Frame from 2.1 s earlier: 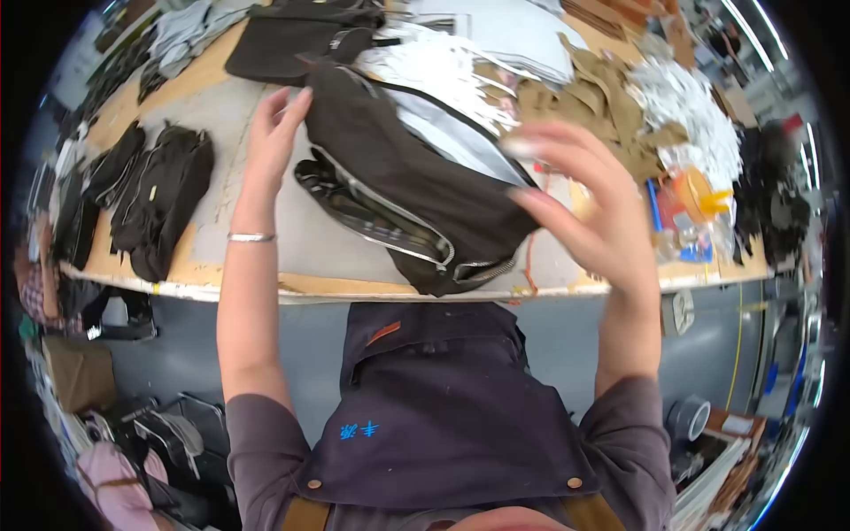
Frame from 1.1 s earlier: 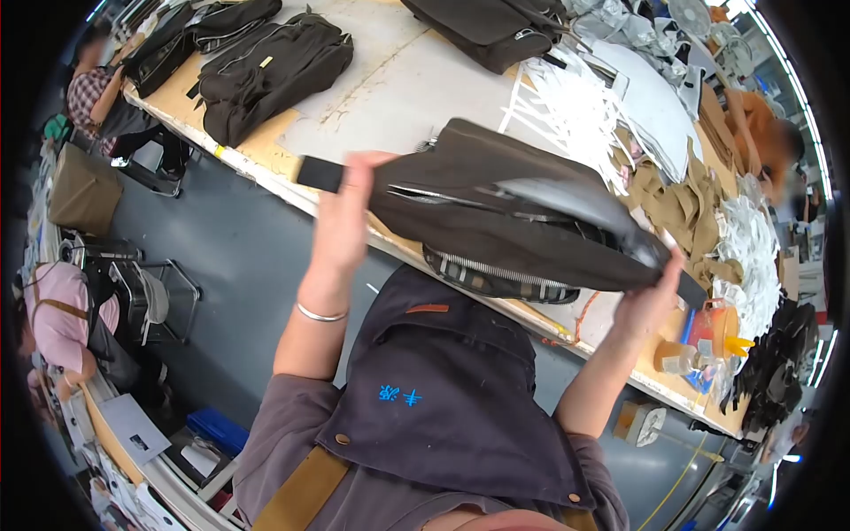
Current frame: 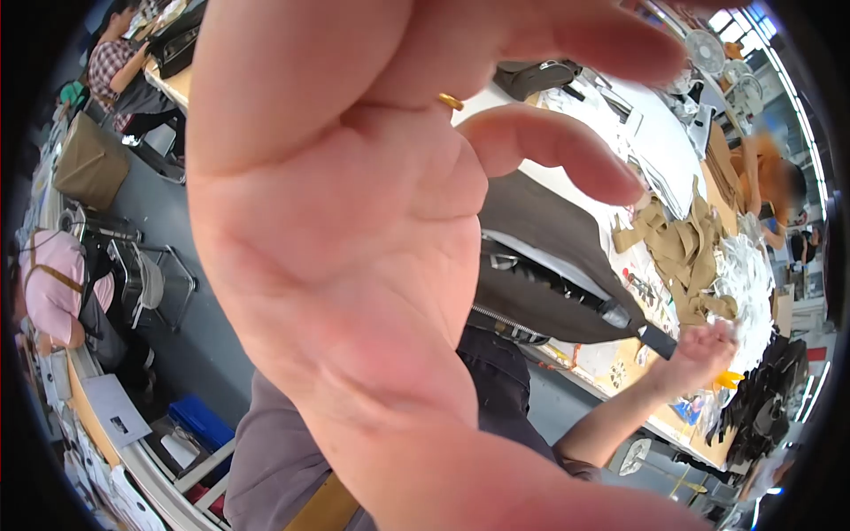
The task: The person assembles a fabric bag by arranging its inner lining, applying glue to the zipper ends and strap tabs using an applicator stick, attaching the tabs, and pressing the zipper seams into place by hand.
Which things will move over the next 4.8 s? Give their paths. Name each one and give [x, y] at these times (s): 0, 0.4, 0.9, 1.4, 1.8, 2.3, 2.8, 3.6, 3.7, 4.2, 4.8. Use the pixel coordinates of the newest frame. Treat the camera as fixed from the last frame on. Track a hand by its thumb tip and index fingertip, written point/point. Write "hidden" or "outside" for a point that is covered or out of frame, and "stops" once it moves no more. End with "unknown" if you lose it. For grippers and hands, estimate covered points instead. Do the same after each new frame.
dark olive zippered bag with plaid lining: [538, 263] [538, 263] [538, 263] [501, 313] [512, 255] [545, 252] [560, 235] [561, 249] [572, 255] [539, 239] [547, 243]
left hand: [501, 524]/[628, 329] outside/[664, 455] [551, 335]/[599, 269] [503, 298]/[519, 263] [535, 192]/[549, 167] [483, 265]/[509, 242] [606, 327]/[594, 317] [591, 305]/[596, 293] [568, 281]/[575, 268] [547, 262]/[563, 243] [562, 224]/[563, 220]

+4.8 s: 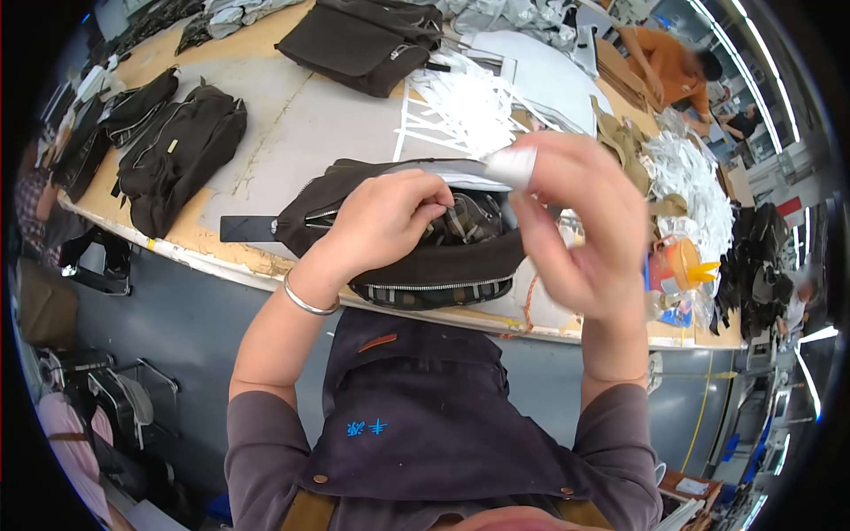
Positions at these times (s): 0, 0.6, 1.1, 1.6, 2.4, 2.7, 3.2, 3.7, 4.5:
dark olive zippered bag with plaid lining: [425, 232] [424, 232] [418, 234] [418, 224] [407, 226] [405, 226] [402, 224] [402, 223] [425, 219]
left hand: [437, 207]/[439, 202] [434, 217]/[437, 212] [433, 210]/[434, 205] [433, 194]/[433, 190] [474, 233]/[461, 224] [471, 237]/[461, 229] [467, 240]/[468, 229] [445, 222]/[446, 214] [388, 229]/[375, 200]
right hand: [521, 195]/[512, 164] [588, 316]/[614, 252] [510, 223]/[489, 212] [483, 232]/[495, 201] [495, 235]/[513, 198] [494, 238]/[514, 197] [479, 247]/[499, 203] [491, 252]/[508, 210] [493, 220]/[542, 175]

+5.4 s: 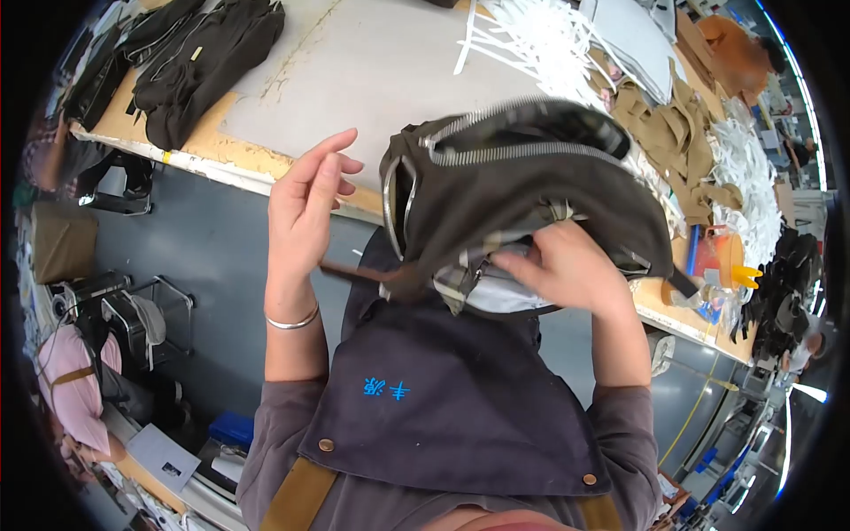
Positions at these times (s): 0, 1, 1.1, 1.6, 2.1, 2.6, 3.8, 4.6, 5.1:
dark olive zippered bag with plaid lining: [518, 206] [537, 170] [538, 168] [533, 162] [538, 163] [535, 165] [500, 179] [488, 167] [493, 179]
left hand: [340, 157]/[353, 138] [412, 143]/[433, 138] [404, 137]/[428, 136] [340, 154]/[334, 144] [371, 138]/[364, 157] [314, 173]/[357, 156] [345, 107]/[371, 147] [361, 177]/[407, 129] [314, 147]/[378, 105]
right hand: [509, 264]/[510, 240] [509, 199]/[491, 174] [556, 173]/[526, 142] [471, 193]/[449, 166] [458, 183]/[428, 158] [392, 164]/[397, 179] [420, 204]/[390, 198] [414, 175]/[393, 177] [431, 167]/[404, 172]

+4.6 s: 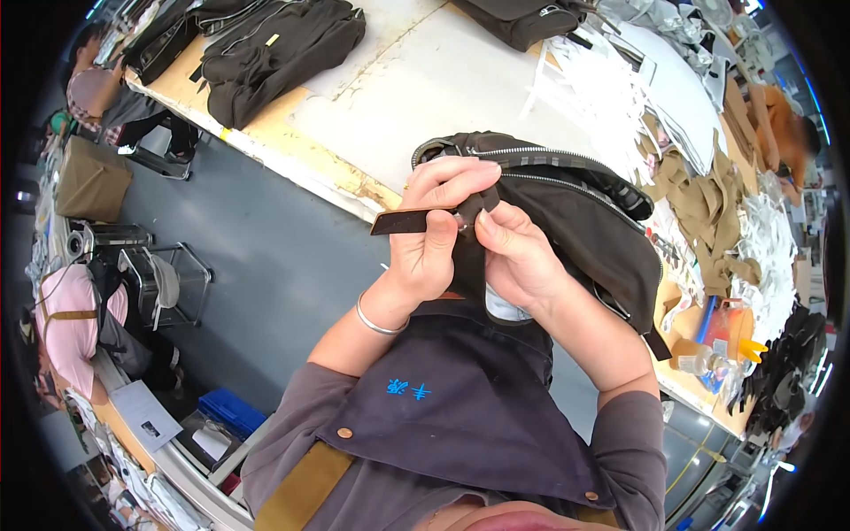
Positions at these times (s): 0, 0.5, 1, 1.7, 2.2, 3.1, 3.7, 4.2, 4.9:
dark olive zippered bag with plaid lining: [551, 223] [553, 234] [544, 222] [566, 222] [573, 217] [566, 217] [544, 212] [542, 212] [536, 213]
left hand: [447, 211]/[488, 174] [409, 173]/[467, 147] [407, 200]/[325, 145] [513, 224]/[516, 191] [508, 183]/[507, 158] [500, 192]/[492, 166] [484, 182]/[472, 195] [473, 192]/[474, 187] [470, 197]/[464, 194]
right hand: [483, 216]/[463, 213] [499, 211]/[472, 210] [535, 248]/[528, 208] [555, 218]/[560, 210] [543, 228]/[553, 171] [528, 180]/[504, 190] [513, 186]/[495, 178] [518, 165]/[493, 170] [504, 181]/[490, 172]

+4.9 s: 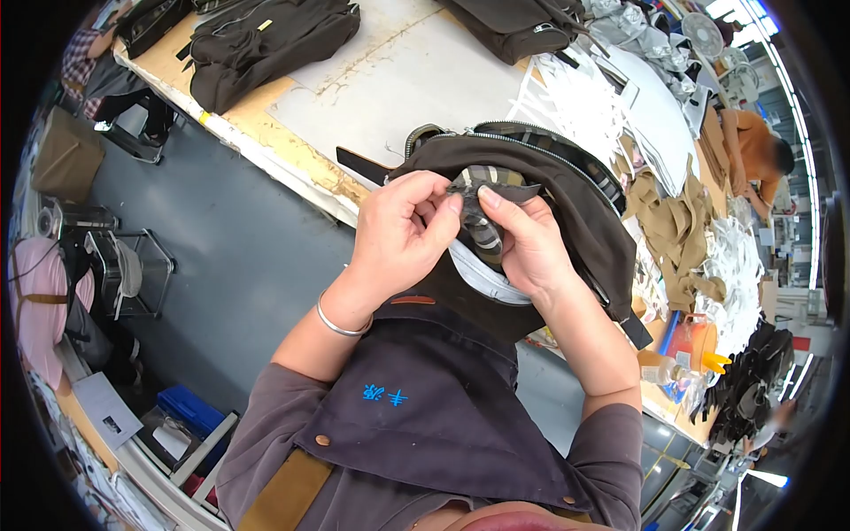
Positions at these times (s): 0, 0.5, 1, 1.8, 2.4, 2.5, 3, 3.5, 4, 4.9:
dark olive zippered bag with plaid lining: [518, 226] [518, 224] [518, 227] [526, 209] [528, 207] [525, 207] [525, 209] [521, 211] [525, 208] [533, 208]
left hand: [455, 205]/[449, 202] [453, 204]/[452, 198] [376, 206]/[368, 180] [354, 145]/[426, 139] [354, 143]/[428, 147] [350, 144]/[425, 150] [346, 148]/[420, 154] [341, 135]/[418, 142] [344, 140]/[428, 129] [372, 157]/[426, 123]
right hand: [490, 193]/[476, 183] [498, 184]/[484, 177] [497, 193]/[484, 185] [462, 179]/[434, 179] [437, 181]/[414, 164] [433, 179]/[414, 157] [426, 188]/[406, 155] [424, 193]/[402, 170] [425, 190]/[404, 160] [447, 177]/[419, 152]

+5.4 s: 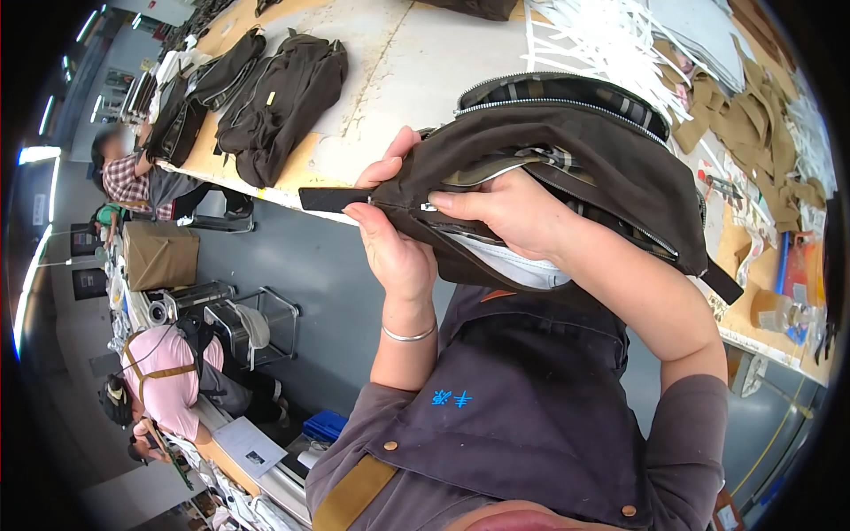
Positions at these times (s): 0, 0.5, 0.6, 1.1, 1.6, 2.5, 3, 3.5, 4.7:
dark olive zippered bag with plaid lining: [547, 183] [549, 185] [548, 183] [547, 187] [549, 186] [549, 189] [545, 195] [539, 198] [487, 217]
left hand: [341, 215]/[390, 152] [354, 224]/[405, 162] [355, 215]/[406, 161] [351, 213]/[399, 162] [359, 203]/[405, 158] [367, 201]/[410, 163] [375, 192]/[414, 160] [364, 194]/[407, 164] [381, 216]/[407, 175]
right hand: [436, 200]/[416, 176] [426, 204]/[408, 170] [428, 204]/[409, 171] [434, 205]/[415, 169] [433, 200]/[415, 181] [430, 194]/[419, 184] [433, 186]/[424, 175] [428, 197]/[418, 185] [451, 223]/[435, 178]

